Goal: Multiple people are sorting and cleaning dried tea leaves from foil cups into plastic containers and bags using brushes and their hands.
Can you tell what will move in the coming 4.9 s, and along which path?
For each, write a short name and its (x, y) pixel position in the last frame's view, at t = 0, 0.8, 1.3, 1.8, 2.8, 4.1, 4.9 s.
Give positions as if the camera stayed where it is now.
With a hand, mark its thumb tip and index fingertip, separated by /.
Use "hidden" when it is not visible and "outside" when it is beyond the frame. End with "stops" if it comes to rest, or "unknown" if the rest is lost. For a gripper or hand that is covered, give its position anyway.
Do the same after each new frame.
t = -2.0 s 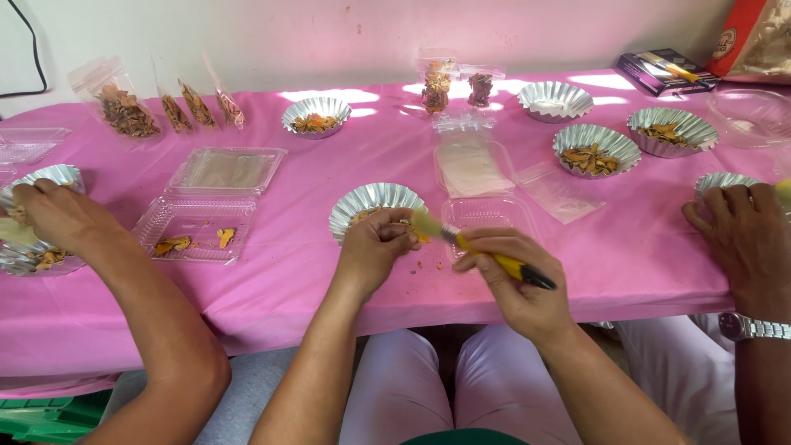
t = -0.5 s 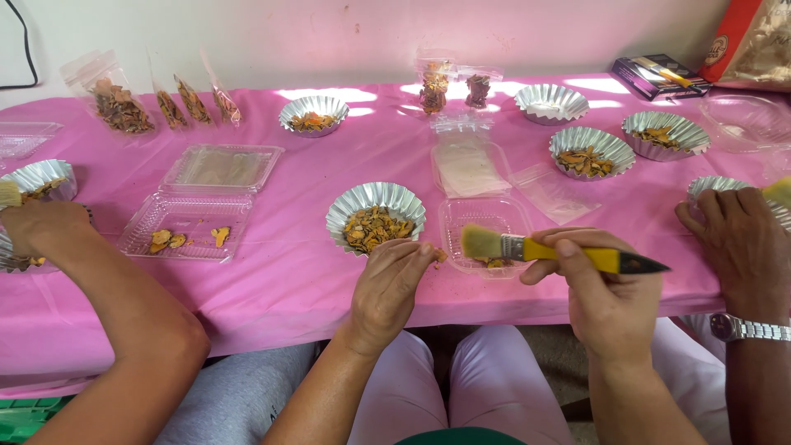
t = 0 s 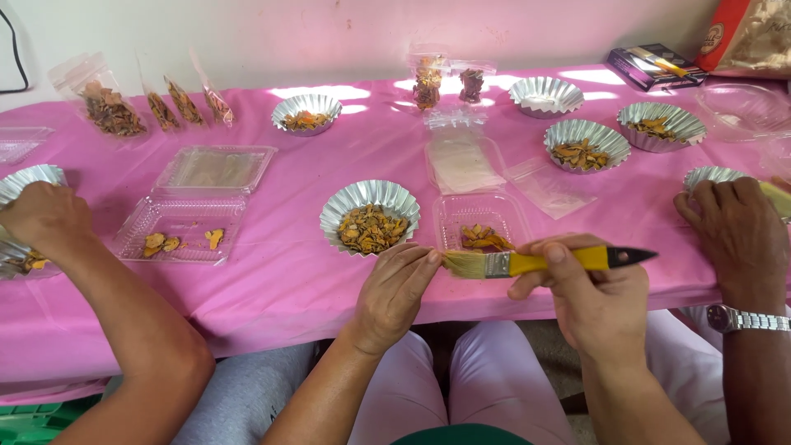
yellow-handled paintbrush: (544, 261) (639, 272) (635, 274) (561, 267) (477, 256) (471, 269) (491, 268)
small dried orange-brown piece: hidden hidden hidden hidden (406, 243) (447, 264) (439, 258)
left hand: (430, 265)/(436, 254) (361, 216)/(370, 217) (372, 219)/(369, 219) (374, 207)/(380, 195) (407, 240)/(408, 231) (438, 270)/(448, 263) (437, 267)/(436, 249)
right hand: (559, 251)/(543, 247) (671, 267)/(653, 263) (658, 270)/(642, 265) (565, 263)/(551, 257) (474, 242)/(467, 246) (461, 278)/(449, 262) (489, 287)/(480, 270)

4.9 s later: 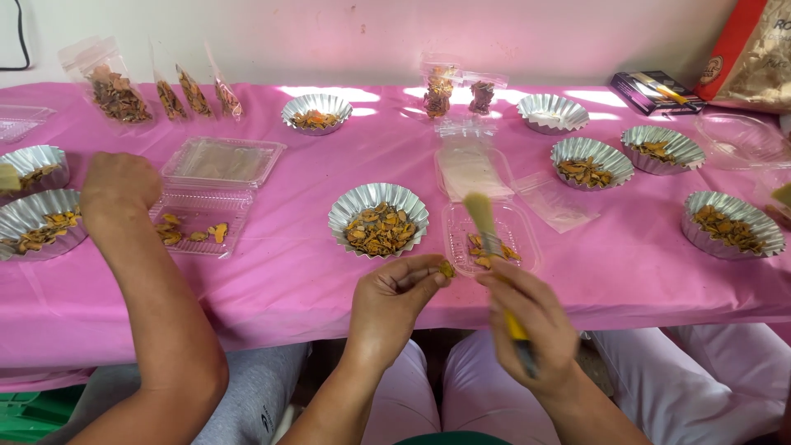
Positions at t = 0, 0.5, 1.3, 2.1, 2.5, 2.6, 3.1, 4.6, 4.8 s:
yellow-handled paintbrush: (501, 282) (523, 298) (528, 308) (587, 312) (593, 319) (595, 319) (588, 320) (557, 297) (495, 253)
dried orange slice: hidden hidden hidden hidden hidden hidden hidden (379, 201) (401, 218)
left hand: (443, 278)/(443, 259) (433, 273)/(426, 238) (440, 279)/(426, 238) (351, 220)/(357, 220) (352, 228)/(363, 225) (356, 225)/(360, 220) (349, 218)/(357, 226) (374, 204)/(379, 199) (399, 225)/(402, 210)
right hand: (498, 300)/(491, 283) (528, 298)/(518, 291) (537, 302)/(528, 304) (592, 299)/(581, 305) (597, 306)/(589, 310) (597, 307)/(583, 313) (592, 308)/(577, 312) (554, 289)/(543, 286) (491, 255)/(490, 247)

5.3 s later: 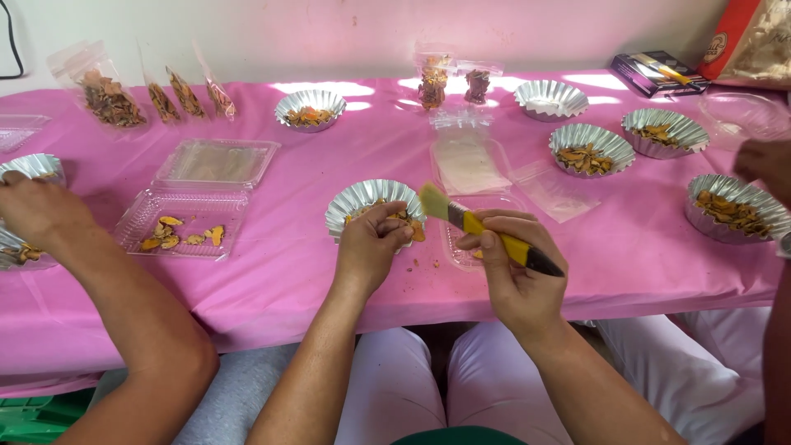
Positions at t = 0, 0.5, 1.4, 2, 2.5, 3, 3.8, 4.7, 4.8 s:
yellow-handled paintbrush: (489, 232) (483, 262) (473, 267) (524, 299) (522, 307) (562, 275) (619, 288) (542, 272) (511, 257)
dried orange slice: (417, 230) (409, 223) (448, 262) (428, 258) (428, 261) (445, 264) hidden hidden hidden
dried yellow slice: hidden hidden hidden hidden hidden hidden hidden (393, 189) (399, 204)
left hand: (409, 232)/(405, 205) (402, 224)/(397, 194) (446, 272)/(448, 247) (423, 263)/(422, 248) (423, 266)/(424, 253) (441, 270)/(445, 259) (384, 206)/(385, 211) (389, 194)/(392, 201) (395, 205)/(400, 209)
right hand: (478, 233)/(476, 232) (474, 247)/(469, 256) (463, 281)/(455, 261) (522, 283)/(524, 280) (518, 306)/(520, 292) (576, 294)/(577, 278) (636, 290)/(633, 279) (551, 276)/(554, 266) (520, 258)/(520, 252)

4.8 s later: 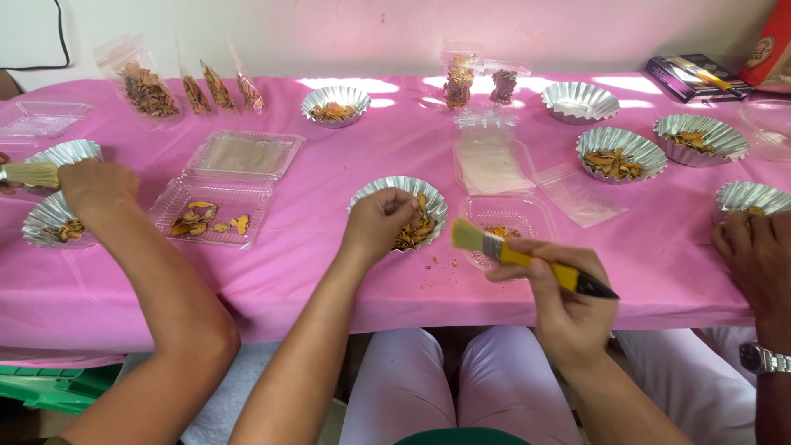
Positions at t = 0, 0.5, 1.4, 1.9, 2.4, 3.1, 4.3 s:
yellow-handled paintbrush: (531, 261) (502, 224) (493, 256) (491, 252) (490, 269) (548, 306) (542, 312)
dried yellow slice: (419, 203) (430, 217) (435, 218) (467, 251) (463, 261) (436, 239) (449, 256)
left hand: (415, 203)/(419, 208) (425, 219)/(429, 218) (431, 221)/(436, 219) (449, 252)/(461, 250) (449, 266)/(459, 258) (425, 246)/(432, 247) (438, 264)/(442, 258)
right hand: (540, 262)/(541, 256) (496, 230)/(497, 225) (484, 236)/(482, 232) (472, 253)/(469, 238) (475, 276)/(476, 256) (538, 324)/(519, 320) (554, 310)/(543, 297)

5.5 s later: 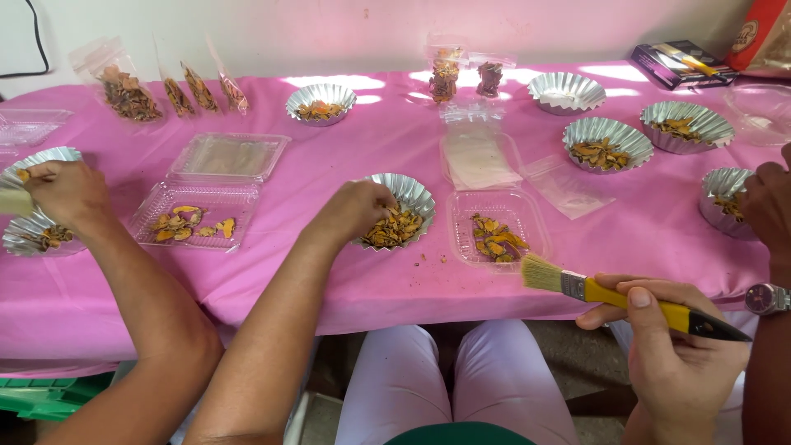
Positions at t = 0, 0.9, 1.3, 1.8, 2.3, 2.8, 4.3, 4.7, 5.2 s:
yellow-handled paintbrush: (628, 300) (631, 304) (625, 303) (618, 302) (619, 303) (615, 303) (483, 268) (493, 278) (458, 297)
small dried orange-brown piece: hidden hidden hidden hidden hidden hidden (418, 225) (421, 227) (443, 263)
left hand: (381, 213)/(391, 213) (399, 218)/(405, 226) (388, 200)/(398, 204) (380, 192)/(387, 201) (392, 203)/(390, 209) (380, 197)/(393, 197) (414, 231)/(387, 196) (414, 233)/(385, 195) (442, 270)/(434, 243)
right hand: (637, 292)/(629, 291) (638, 291)/(633, 293) (632, 291)/(625, 292) (625, 291)/(617, 292) (625, 291)/(617, 293) (623, 290)/(612, 291) (477, 252)/(469, 254) (493, 271)/(482, 273) (456, 262)/(448, 266)

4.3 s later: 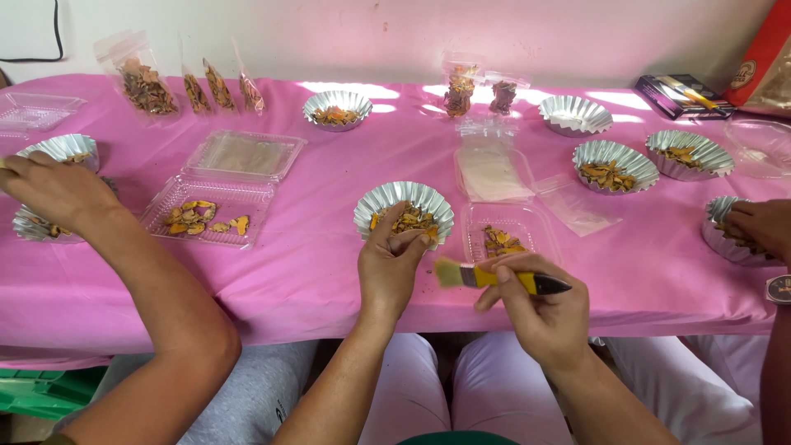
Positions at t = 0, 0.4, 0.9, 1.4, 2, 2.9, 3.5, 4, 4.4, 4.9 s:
yellow-handled paintbrush: (502, 278) (510, 289) (472, 306) (481, 298) (537, 298) (589, 295) (544, 268) (552, 293) (652, 286) (634, 293)
small dried orange-brown piece: (431, 234) (435, 236) (461, 272) (454, 275) (435, 265) (442, 261) (446, 258) (451, 266) hidden hidden
left hand: (427, 240)/(402, 204) (429, 241)/(401, 203) (459, 278)/(457, 250) (452, 284)/(456, 276) (427, 254)/(434, 260) (431, 260)/(426, 271) (437, 260)/(441, 262) (445, 267)/(449, 269) (508, 233)/(485, 242) (372, 224)/(383, 228)
right hand: (496, 262)/(488, 264) (511, 281)/(500, 284) (472, 271)/(463, 275) (477, 280)/(471, 270) (543, 287)/(532, 281) (597, 283)/(583, 285) (557, 273)/(546, 262) (567, 295)/(563, 280) (685, 288)/(677, 274) (653, 286)/(638, 281)

